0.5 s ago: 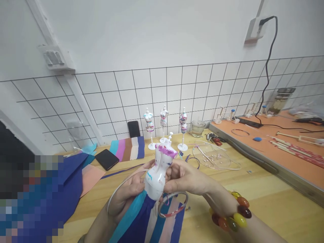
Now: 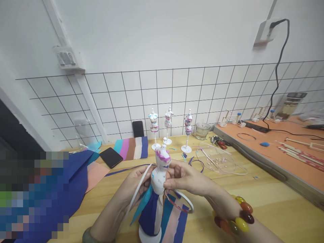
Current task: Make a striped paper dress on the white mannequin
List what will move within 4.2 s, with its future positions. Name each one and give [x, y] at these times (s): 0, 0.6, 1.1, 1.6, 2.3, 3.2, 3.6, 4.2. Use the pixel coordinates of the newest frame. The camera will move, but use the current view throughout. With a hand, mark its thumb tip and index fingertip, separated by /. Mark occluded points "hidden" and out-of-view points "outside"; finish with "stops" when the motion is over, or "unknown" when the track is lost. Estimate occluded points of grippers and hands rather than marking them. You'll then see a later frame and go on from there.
white mannequin with striped paper skirt: [157, 189] [155, 189] [159, 173] [159, 173] [151, 169] [143, 171] [138, 163] [139, 168]
thin roll of white tape: [179, 201] [175, 197] [175, 192] [174, 191] [167, 187] [159, 197] [165, 202] [167, 194]
left hand: [157, 167]/[162, 171] [144, 161]/[145, 166] [179, 202]/[191, 208] [162, 180]/[156, 161] [150, 175]/[152, 160] [146, 175]/[150, 159] [139, 168]/[142, 151] [146, 172]/[144, 157]
right hand: [165, 188]/[160, 175] [165, 179]/[164, 174] [164, 168]/[163, 166] [162, 169]/[162, 166] [159, 180]/[160, 169] [147, 182]/[147, 180] [148, 182]/[152, 190] [152, 175]/[155, 184]

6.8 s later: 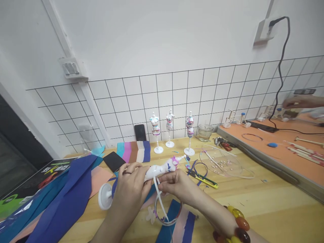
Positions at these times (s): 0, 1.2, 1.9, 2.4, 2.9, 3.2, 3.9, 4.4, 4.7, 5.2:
white mannequin with striped paper skirt: [149, 174] [151, 175] [144, 171] [138, 169] [138, 170] [138, 171] [137, 171] [139, 173] [141, 174] [143, 175]
thin roll of white tape: [168, 209] [159, 199] [149, 188] [148, 196] [152, 188] [149, 193] [148, 195] [153, 199] [158, 201] [154, 200]
yellow and black cutter: [204, 180] [204, 180] [204, 180] [204, 180] [204, 180] [204, 180] [195, 172] [170, 178] [175, 177] [173, 184]
left hand: [148, 176]/[152, 171] [148, 177]/[153, 171] [144, 173]/[148, 167] [138, 171]/[142, 167] [138, 172]/[142, 169] [138, 172]/[142, 169] [138, 172]/[142, 166] [142, 175]/[146, 167] [144, 176]/[149, 169] [144, 177]/[150, 170]
right hand: [157, 189]/[153, 190] [154, 185]/[149, 177] [154, 181]/[158, 192] [154, 194]/[154, 200] [176, 167]/[175, 174] [198, 174]/[198, 170] [196, 171]/[199, 177] [175, 178]/[172, 183] [172, 192]/[170, 192] [163, 194]/[160, 196]

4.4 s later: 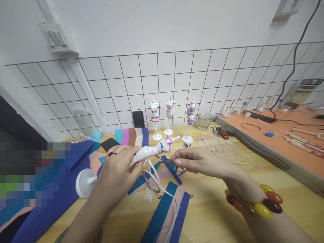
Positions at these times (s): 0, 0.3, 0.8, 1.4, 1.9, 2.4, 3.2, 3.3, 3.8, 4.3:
white mannequin with striped paper skirt: [138, 157] [139, 158] [142, 158] [140, 159] [141, 160] [141, 161] [141, 161] [140, 161] [130, 152] [131, 151]
thin roll of white tape: [151, 181] [156, 183] [153, 182] [155, 182] [154, 183] [156, 186] [155, 188] [155, 187] [166, 176] [200, 158]
yellow and black cutter: [170, 162] [175, 161] [172, 168] [166, 174] [161, 161] [161, 162] [159, 162] [159, 162] [182, 144] [201, 144]
left hand: [141, 158]/[145, 152] [142, 159]/[148, 153] [143, 160]/[149, 154] [141, 160]/[148, 153] [143, 162]/[152, 155] [144, 162]/[152, 155] [143, 163]/[151, 153] [143, 163]/[151, 153] [135, 153]/[138, 143] [137, 150]/[134, 143]
right hand: [175, 162]/[171, 166] [171, 174]/[169, 175] [162, 176]/[159, 178] [160, 180]/[163, 181] [167, 162]/[176, 173] [166, 162]/[174, 175] [165, 163]/[175, 176] [165, 163]/[175, 176] [186, 144]/[190, 157] [203, 145]/[205, 154]

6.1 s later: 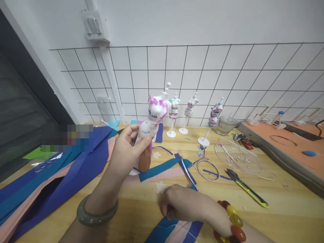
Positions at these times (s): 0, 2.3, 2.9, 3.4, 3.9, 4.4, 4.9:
white mannequin with striped paper skirt: [147, 136] hidden [156, 164] [149, 164] [138, 154] [144, 146] [158, 151]
blue, pink and teal striped paper panel: [175, 231] [176, 146] [164, 147] [166, 147] [158, 143] [166, 150] [199, 178]
right hand: [170, 212]/[163, 218] [198, 165]/[194, 159] [200, 166]/[185, 160] [190, 166]/[176, 162] [185, 153]/[178, 148] [188, 149]/[183, 141] [182, 165]/[176, 165]

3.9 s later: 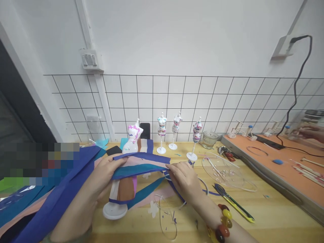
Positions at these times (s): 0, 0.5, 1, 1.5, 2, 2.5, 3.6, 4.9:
white mannequin with striped paper skirt: [125, 177] [131, 168] [144, 172] [150, 170] [149, 170] [147, 168] [132, 185] [130, 184]
blue, pink and teal striped paper panel: [142, 165] [146, 173] [167, 198] [165, 191] [164, 193] [161, 190] [152, 171] [168, 169]
left hand: [132, 157]/[135, 155] [136, 162]/[142, 160] [148, 176]/[155, 175] [154, 179]/[157, 187] [153, 179]/[155, 186] [151, 176]/[153, 185] [142, 164]/[141, 172] [141, 161]/[142, 164]
right hand: [172, 171]/[165, 167] [174, 167]/[170, 159] [168, 184]/[163, 185] [168, 190]/[165, 183] [166, 183]/[169, 178] [165, 188]/[164, 182] [163, 226]/[154, 217] [165, 172]/[163, 171]

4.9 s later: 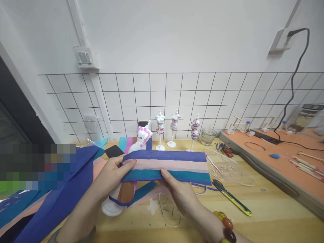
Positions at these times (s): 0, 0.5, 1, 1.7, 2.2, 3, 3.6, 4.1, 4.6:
white mannequin with striped paper skirt: [128, 182] [129, 180] [129, 179] [140, 184] [132, 176] [125, 176] [150, 180] [146, 180] [142, 181]
blue, pink and teal striped paper panel: [166, 167] [170, 164] [163, 158] [178, 164] [167, 161] [156, 156] [161, 184] [176, 197] [186, 207]
left hand: [138, 160]/[140, 162] [140, 157]/[141, 160] [138, 155]/[139, 153] [150, 161]/[153, 160] [140, 157]/[143, 156] [135, 154]/[136, 156] [161, 178]/[167, 174] [158, 172]/[159, 179] [151, 163]/[135, 171]
right hand: [162, 170]/[161, 168] [162, 171]/[163, 165] [167, 165]/[162, 167] [161, 173]/[158, 164] [170, 163]/[165, 161] [178, 155]/[173, 152] [165, 177]/[164, 170] [171, 179]/[170, 183] [174, 184]/[171, 185]

